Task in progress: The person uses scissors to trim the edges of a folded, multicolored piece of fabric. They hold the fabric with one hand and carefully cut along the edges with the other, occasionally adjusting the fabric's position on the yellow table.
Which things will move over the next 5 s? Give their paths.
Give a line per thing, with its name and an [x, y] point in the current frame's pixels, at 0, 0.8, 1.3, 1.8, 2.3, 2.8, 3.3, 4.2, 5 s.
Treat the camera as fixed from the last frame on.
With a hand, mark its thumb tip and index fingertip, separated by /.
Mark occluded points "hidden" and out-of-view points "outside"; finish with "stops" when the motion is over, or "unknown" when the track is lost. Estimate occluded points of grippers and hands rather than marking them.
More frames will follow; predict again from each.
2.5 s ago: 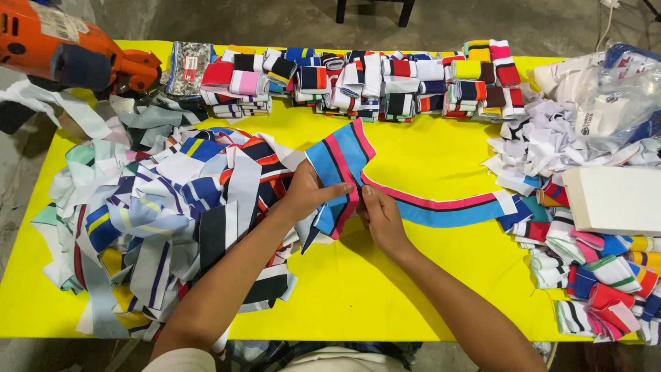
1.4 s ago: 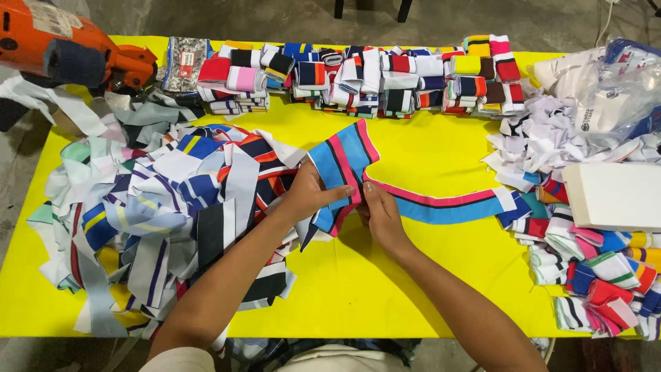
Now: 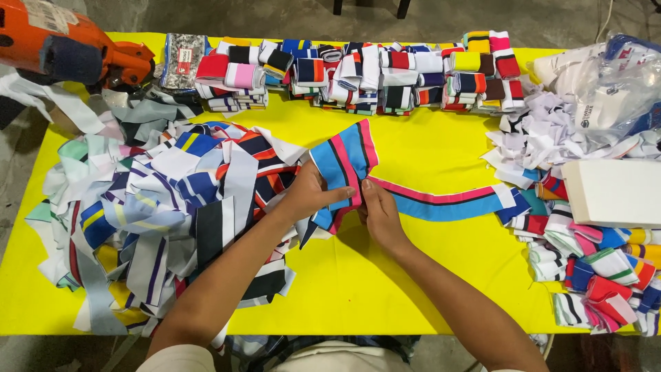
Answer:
left hand: [344, 192]/[343, 158] [341, 193]/[339, 158] [342, 196]/[339, 161] [348, 195]/[345, 160] [343, 200]/[340, 164] [345, 203]/[341, 168] [347, 205]/[347, 170] [349, 205]/[347, 167] [348, 208]/[351, 171]

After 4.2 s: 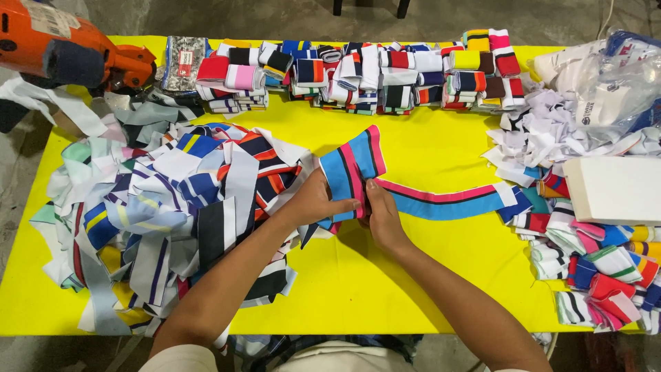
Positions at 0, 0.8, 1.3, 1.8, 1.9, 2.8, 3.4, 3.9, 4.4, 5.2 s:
blue, pink and black striped fabric: [348, 179] [349, 181] [346, 174] [345, 165] [345, 166] [346, 171] [348, 173] [347, 174] [347, 176] [349, 180]
left hand: [349, 204]/[347, 167] [349, 207]/[351, 171] [346, 181]/[348, 161] [343, 176]/[347, 159] [345, 180]/[347, 163] [348, 186]/[346, 166] [347, 188]/[345, 165] [344, 188]/[345, 164] [351, 194]/[348, 167] [348, 197]/[349, 168]

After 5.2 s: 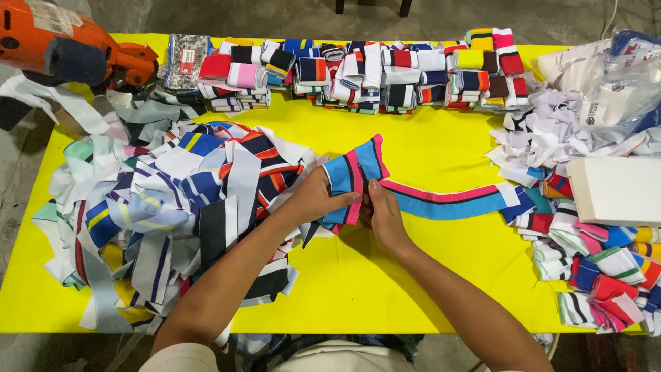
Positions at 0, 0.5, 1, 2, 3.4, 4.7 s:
small black scissors: hidden hidden hidden [386, 172] [394, 158] hidden
left hand: [350, 196]/[351, 167] [345, 198]/[347, 168] [349, 202]/[346, 170] [339, 157]/[336, 183] [348, 174]/[346, 177] [321, 134]/[323, 135]
right hand: [375, 181]/[365, 205] [374, 180]/[365, 205] [375, 180]/[365, 205] [356, 174]/[369, 182] [376, 165]/[377, 165] [376, 162]/[360, 150]

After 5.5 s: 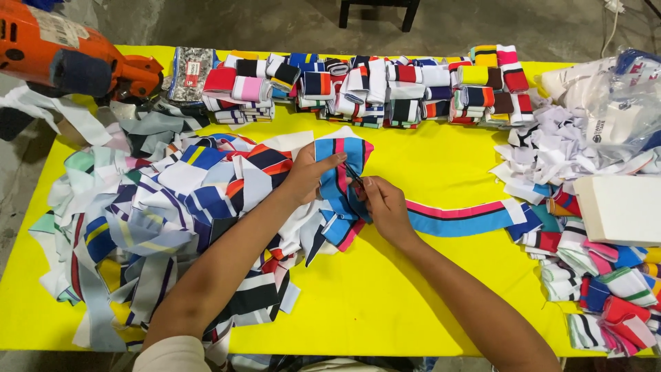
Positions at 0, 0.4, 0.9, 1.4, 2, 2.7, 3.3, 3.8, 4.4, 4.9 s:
left hand: [335, 158]/[333, 146] [331, 147]/[336, 139] [342, 156]/[345, 144] [353, 154]/[329, 175] [341, 154]/[338, 158] [341, 145]/[337, 173] [340, 165]/[340, 163] [346, 158]/[332, 181] [356, 170]/[321, 181] [340, 183]/[335, 170]

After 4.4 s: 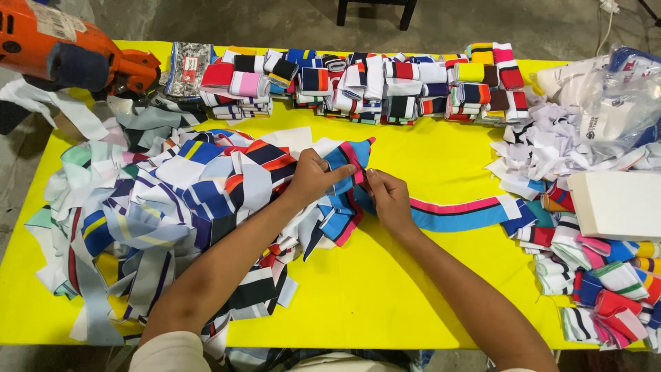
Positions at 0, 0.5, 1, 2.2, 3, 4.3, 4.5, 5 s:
left hand: [354, 164]/[319, 175] [338, 177]/[333, 164] [334, 168]/[331, 150] [336, 172]/[331, 154] [338, 173]/[334, 154] [349, 177]/[345, 153] [343, 181]/[339, 156] [359, 179]/[350, 152]

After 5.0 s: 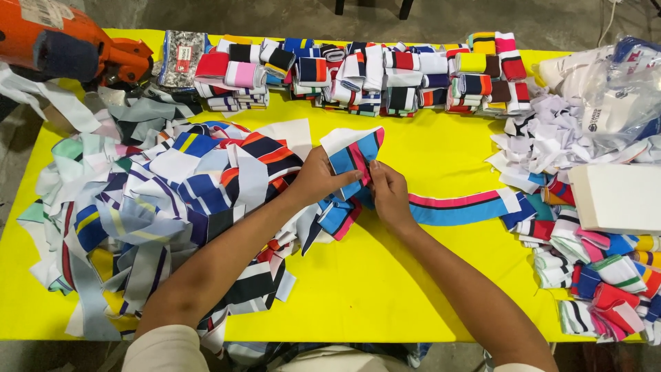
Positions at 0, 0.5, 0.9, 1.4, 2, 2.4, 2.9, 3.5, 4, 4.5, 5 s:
left hand: [358, 172]/[349, 145] [349, 177]/[342, 150] [349, 173]/[343, 145] [357, 154]/[355, 147] [343, 144]/[349, 161] [340, 145]/[346, 159] [352, 158]/[336, 168] [359, 159]/[348, 156] [352, 165]/[347, 155] [367, 164]/[360, 158] [359, 172]/[360, 152]

